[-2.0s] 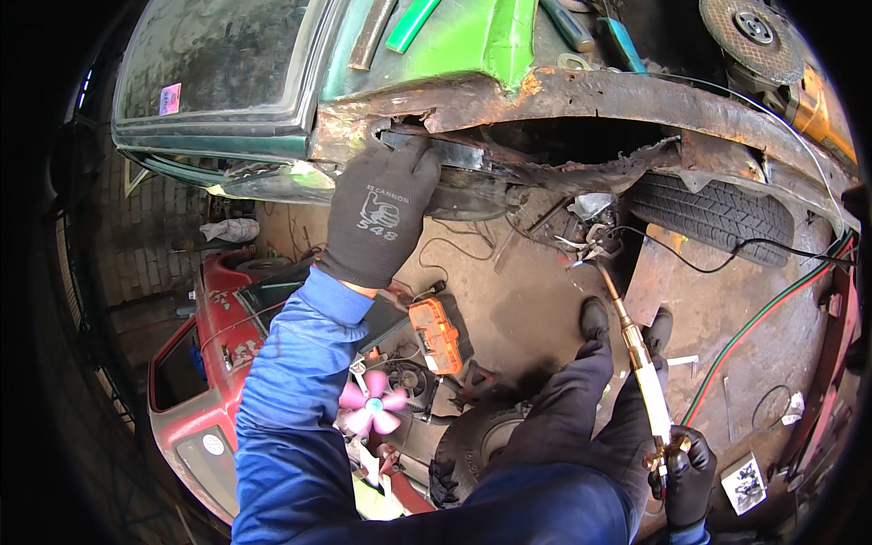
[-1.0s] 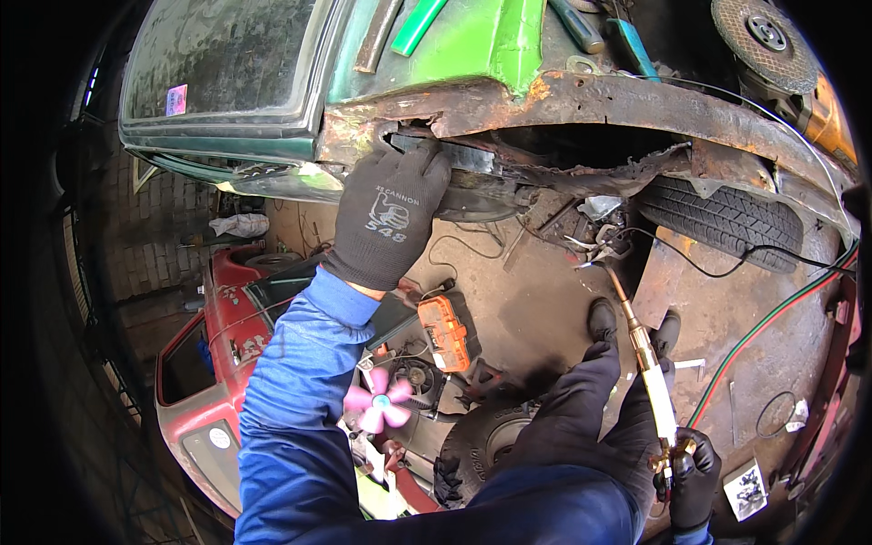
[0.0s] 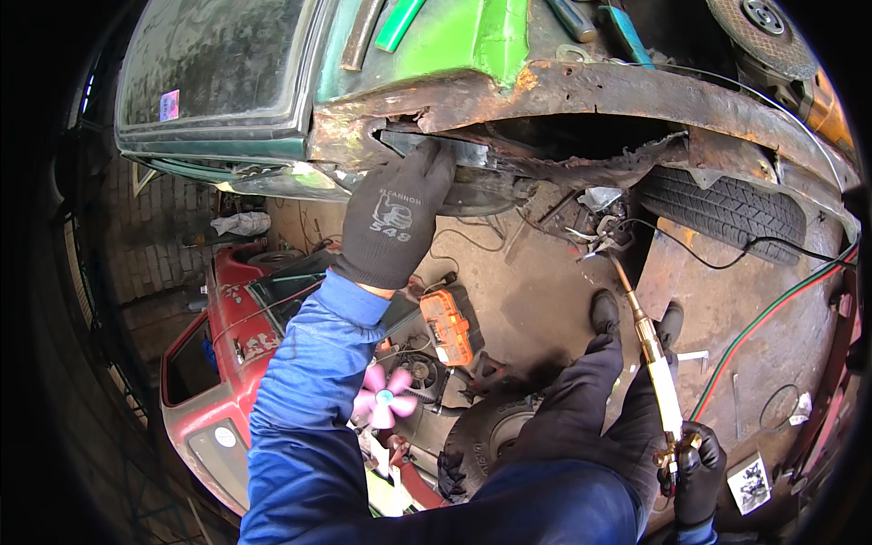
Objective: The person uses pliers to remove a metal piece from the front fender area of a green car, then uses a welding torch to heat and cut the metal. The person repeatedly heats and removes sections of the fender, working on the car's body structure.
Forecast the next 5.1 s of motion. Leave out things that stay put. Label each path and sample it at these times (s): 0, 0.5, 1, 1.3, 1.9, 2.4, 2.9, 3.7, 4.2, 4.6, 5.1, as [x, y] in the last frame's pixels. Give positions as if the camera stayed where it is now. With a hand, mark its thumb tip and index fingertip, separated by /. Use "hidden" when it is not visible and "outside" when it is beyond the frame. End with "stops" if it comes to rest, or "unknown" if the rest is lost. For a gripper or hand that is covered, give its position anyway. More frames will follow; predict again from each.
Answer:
left hand: [414, 192]/[449, 149] [420, 186]/[446, 148] [430, 182]/[445, 150] [427, 183]/[448, 147] [422, 189]/[457, 148] [432, 188]/[452, 154] [430, 186]/[451, 151] [416, 190]/[453, 151] [432, 181]/[451, 150] [443, 173]/[456, 153] [438, 181]/[454, 155]

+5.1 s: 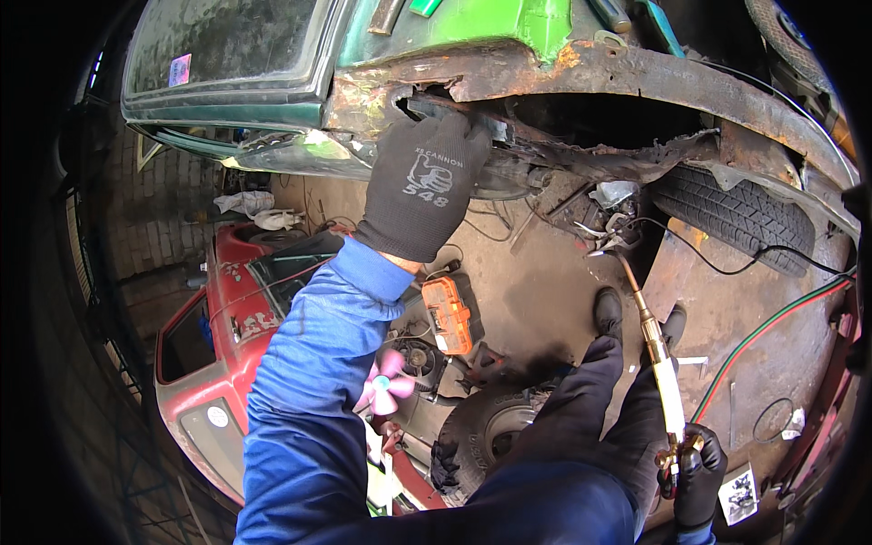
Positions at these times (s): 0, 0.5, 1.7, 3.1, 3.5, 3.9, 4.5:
brass welding torch: [659, 354] [662, 355] [659, 354] [661, 358] [654, 376] [759, 452] hidden
small sheet metal strip: [456, 116] [452, 114] [453, 123] [459, 120] [463, 114] [470, 90] [487, 124]
left hand: [458, 159]/[477, 134] [453, 158]/[472, 135] [434, 172]/[473, 133] [447, 151]/[472, 128] [452, 148]/[466, 129] [479, 137]/[489, 138] [471, 146]/[483, 137]
right hand: [694, 448]/[683, 436] [694, 447]/[683, 433] [695, 452]/[679, 439] [693, 453]/[684, 437] [678, 480]/[676, 454] outside unknown

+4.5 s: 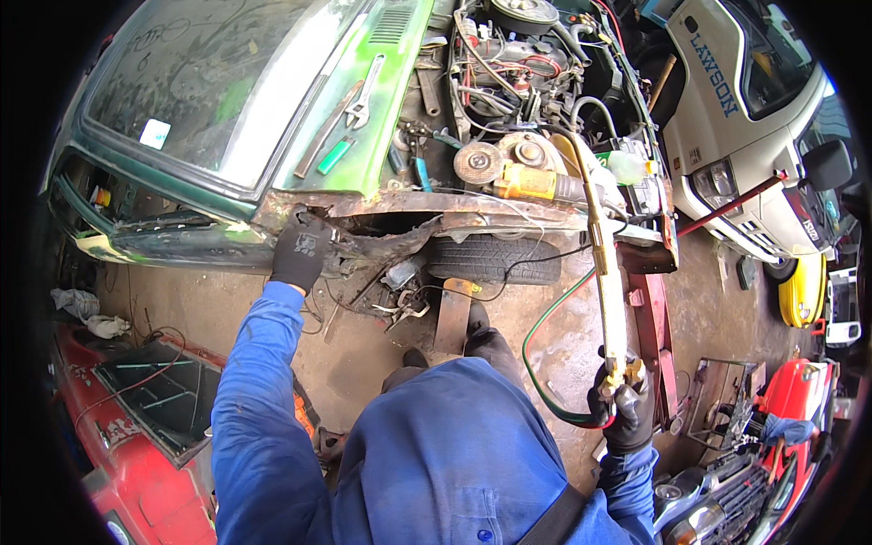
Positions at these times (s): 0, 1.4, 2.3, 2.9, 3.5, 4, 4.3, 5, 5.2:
brass welding torch: [604, 259] [606, 171] hidden hidden hidden hidden hidden hidden hidden
small sheet metal strip: [324, 229] [377, 346] [367, 318] [333, 318] [331, 319] [339, 284] [354, 302] [254, 302] [254, 311]
teal-handled tin snips: [417, 154] [417, 154] [417, 154] [425, 143] [453, 63] [352, 165] [304, 219] [325, 335] [310, 346]
left hand: [315, 243]/[321, 237] [364, 361]/[362, 354] [356, 343]/[353, 335] [330, 358]/[327, 342] [325, 353]/[321, 337] [330, 326]/[329, 308] [361, 326]/[361, 305] [244, 333]/[243, 299] [239, 345]/[240, 303]
right hand: [623, 390]/[605, 352] [640, 204]/[634, 197] [565, 114]/[561, 96] [426, 138]/[437, 120] [460, 70]/[465, 76] [372, 175]/[344, 204] [326, 233]/[324, 260] [370, 333]/[346, 310] [383, 391]/[329, 313]

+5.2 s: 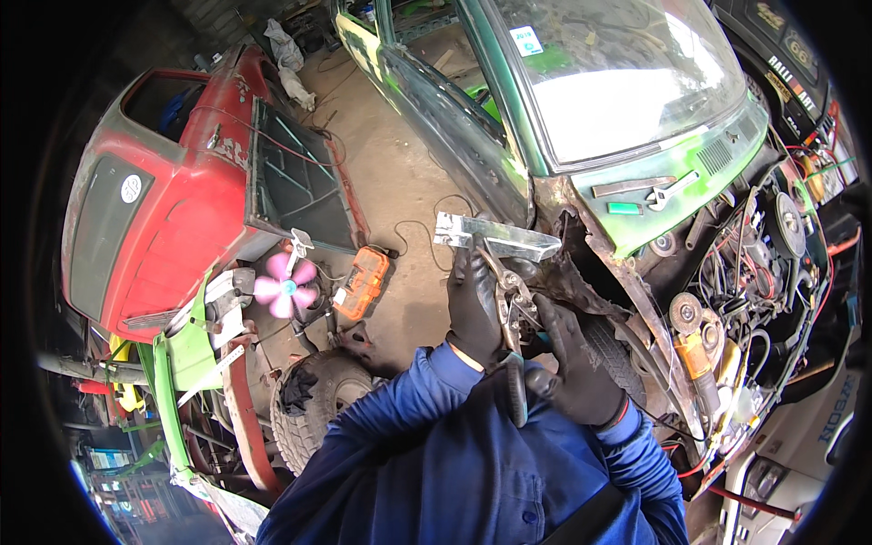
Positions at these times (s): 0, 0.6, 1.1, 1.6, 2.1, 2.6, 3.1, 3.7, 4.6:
small sheet metal strip: [496, 237] [492, 232] [483, 235] [486, 190] [500, 190] [510, 192] [507, 195] [505, 196] [499, 198]
teal-handled tin snips: [512, 302] [569, 281] [565, 294] [471, 300] [465, 289] [469, 285] [468, 287] [472, 293] [466, 299]
left hand: [464, 243]/[487, 219] [490, 236]/[494, 240] [486, 231]/[487, 217] [497, 190]/[485, 168] [512, 194]/[502, 170] [521, 200]/[510, 173] [518, 199]/[504, 173] [506, 198]/[503, 178] [511, 200]/[503, 180]
right hand: [519, 377]/[544, 299] [554, 351]/[558, 298] [539, 378]/[529, 324] [471, 389]/[460, 348] [466, 378]/[464, 335] [474, 377]/[472, 325] [470, 379]/[469, 326] [476, 379]/[468, 342] [473, 396]/[471, 357]

